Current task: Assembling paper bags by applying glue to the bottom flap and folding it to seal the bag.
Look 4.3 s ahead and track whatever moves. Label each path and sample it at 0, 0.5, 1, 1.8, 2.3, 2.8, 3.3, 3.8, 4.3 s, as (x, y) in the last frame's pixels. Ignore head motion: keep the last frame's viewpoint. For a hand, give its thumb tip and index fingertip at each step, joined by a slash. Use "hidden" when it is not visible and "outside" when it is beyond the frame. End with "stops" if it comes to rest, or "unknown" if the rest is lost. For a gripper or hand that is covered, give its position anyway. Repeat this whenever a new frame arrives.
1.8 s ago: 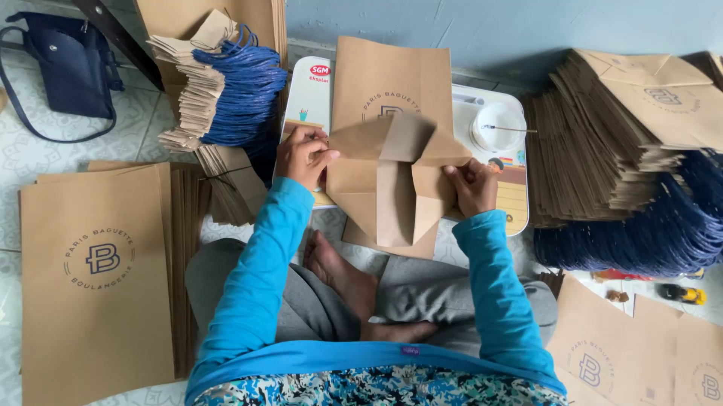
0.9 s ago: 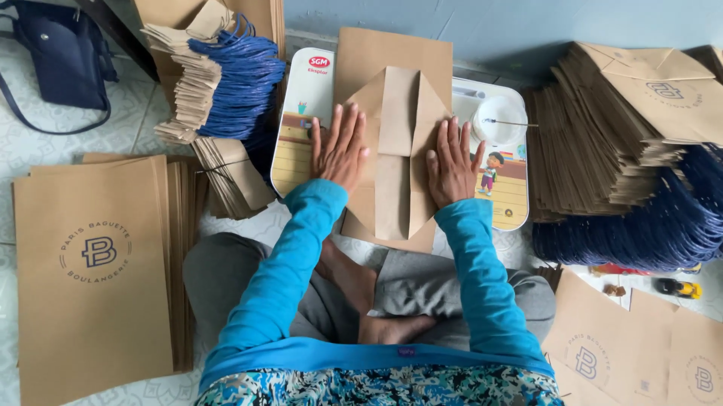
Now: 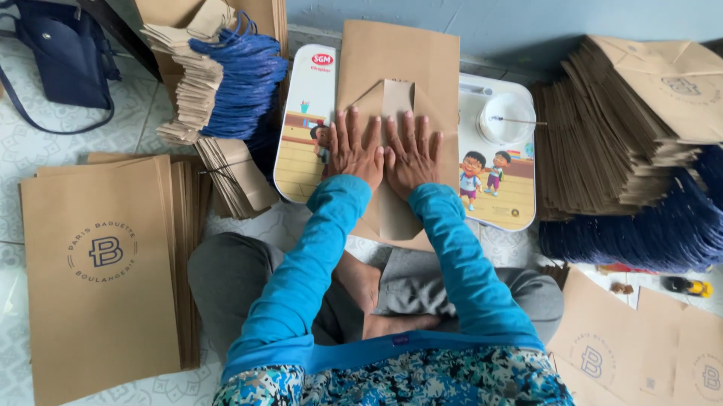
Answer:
brown cardboard base insert: hidden hidden hidden (388, 233) (393, 232) (458, 193) (397, 148) (392, 151) (392, 154)
left hand: (382, 146)/(375, 117) (381, 148)/(367, 116) (384, 144)/(366, 111) (374, 152)/(360, 114) (367, 154)/(352, 111) (357, 152)/(354, 105) (359, 148)/(357, 100) (369, 149)/(364, 108) (370, 150)/(361, 111)
right hand: (387, 152)/(390, 120) (423, 150)/(431, 124) (399, 132)/(407, 102) (386, 214)/(393, 178) (418, 253)/(417, 215) (489, 245)/(477, 173) (402, 183)/(391, 141) (385, 184)/(374, 138) (385, 189)/(373, 141)

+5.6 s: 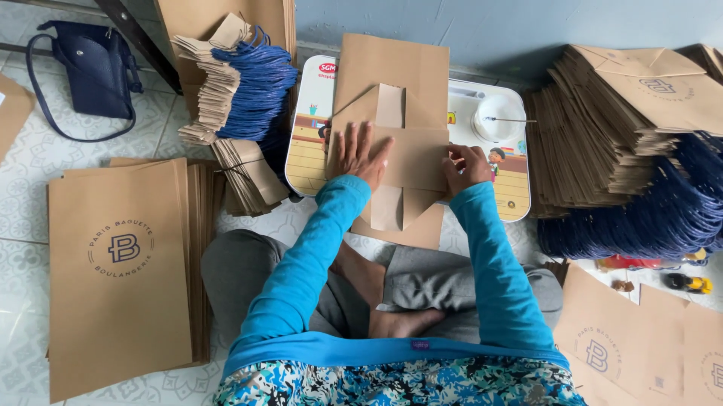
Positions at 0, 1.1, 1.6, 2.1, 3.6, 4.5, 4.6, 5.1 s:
brown cardboard base insert: (404, 159) (403, 153) (398, 161) (397, 160) (392, 159) stops
left hand: (385, 161)/(388, 136) (388, 169)/(399, 146) (393, 185)/(403, 140) (395, 181)/(403, 140) (399, 183)/(403, 119) (359, 154)/(347, 129) stops
right hand: (445, 161)/(447, 146) (455, 154)/(455, 122) (436, 154)/(438, 135) (437, 154)/(440, 134) (416, 164)/(418, 135) (507, 123)/(505, 111) (513, 128)/(512, 114) (517, 122)/(513, 123)

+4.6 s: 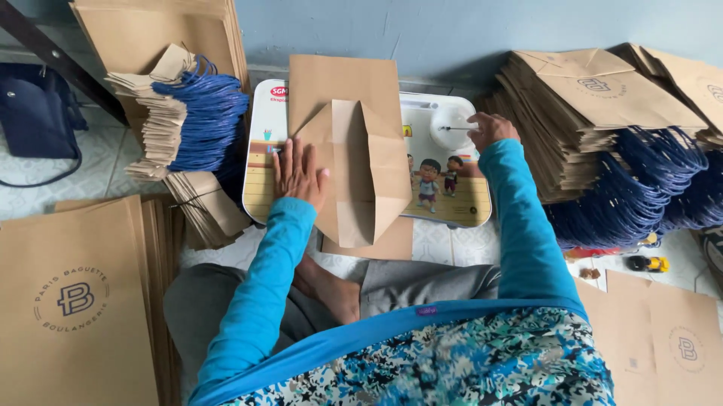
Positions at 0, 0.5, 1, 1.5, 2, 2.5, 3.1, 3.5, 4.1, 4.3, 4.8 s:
thin glue brush: (460, 129) (463, 126) (463, 128) (452, 140) (347, 162) (342, 166) (370, 169) (356, 140) (363, 133) (365, 130) (334, 119)
left hand: (326, 172)/(311, 148) (327, 172)/(311, 151) (329, 171)/(311, 152) (335, 172)/(310, 146) (323, 153)/(312, 143) (322, 151)/(313, 139) (325, 157)/(317, 142) (333, 158)/(315, 143) (326, 164)/(314, 143) stops
right hand: (473, 134)/(470, 120) (476, 128)/(473, 129) (473, 128)/(473, 125) (462, 143)/(463, 145) (363, 152)/(362, 149) (345, 165)/(346, 163) (371, 168)/(372, 169) (366, 136)/(367, 131) (361, 150)/(371, 147) (364, 131)/(375, 132) (351, 120)/(348, 115)

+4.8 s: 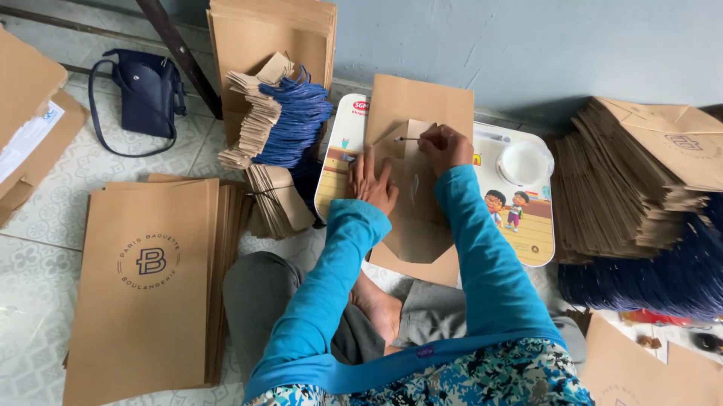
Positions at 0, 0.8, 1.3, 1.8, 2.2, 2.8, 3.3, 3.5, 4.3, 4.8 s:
thin glue brush: (412, 139) (394, 153) (392, 152) (396, 147) (415, 136) (393, 151) (454, 120) (533, 138) (525, 165) (521, 152)
right hand: (423, 142)/(421, 137) (399, 158)/(401, 156) (398, 160)/(400, 160) (405, 154)/(404, 154) (424, 144)/(423, 143) (402, 159)/(401, 157) (464, 132)/(463, 126) (531, 140)/(530, 132) (536, 170)/(536, 165) (534, 160)/(536, 155)

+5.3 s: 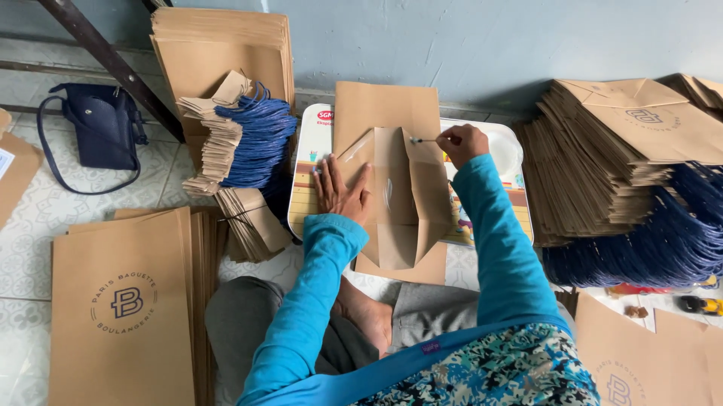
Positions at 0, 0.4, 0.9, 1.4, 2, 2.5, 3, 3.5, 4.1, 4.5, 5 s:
thin glue brush: (429, 140) (442, 152) (444, 157) (417, 133) (428, 138) (396, 128) (388, 127) (388, 127) (390, 130) (406, 128) (408, 127)
right hand: (439, 142)/(443, 136) (452, 152)/(453, 147) (454, 156)/(454, 152) (426, 129)/(426, 127) (438, 136)/(440, 131) (407, 127)/(406, 125) (396, 124)/(394, 124) (393, 128)/(391, 127) (394, 131)/(392, 128) (412, 124)/(412, 122) (414, 122)/(416, 122)

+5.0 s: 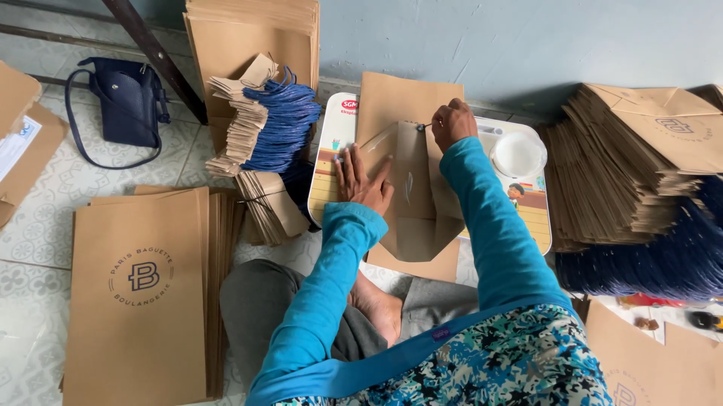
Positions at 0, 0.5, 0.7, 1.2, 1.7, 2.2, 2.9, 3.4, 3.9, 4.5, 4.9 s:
thin glue brush: (428, 125) (424, 124) (419, 127) (521, 148) (526, 164) (526, 173) (455, 241) (467, 236) (478, 215) (476, 226) (435, 248)
left hand: (386, 180)/(389, 155) (384, 180)/(388, 155) (386, 180)/(388, 155) (380, 179)/(381, 152) (376, 189)/(375, 169) (376, 187)/(375, 164) stops
right hand: (435, 120)/(437, 121) (435, 122)/(437, 120) (424, 126)/(425, 124) (534, 146)/(535, 143) (538, 166)/(541, 166) (543, 179)/(542, 181) (464, 243)/(467, 242) (475, 234)/(477, 235) (491, 221)/(493, 222) (487, 231)/(487, 232) (446, 253)/(448, 250)

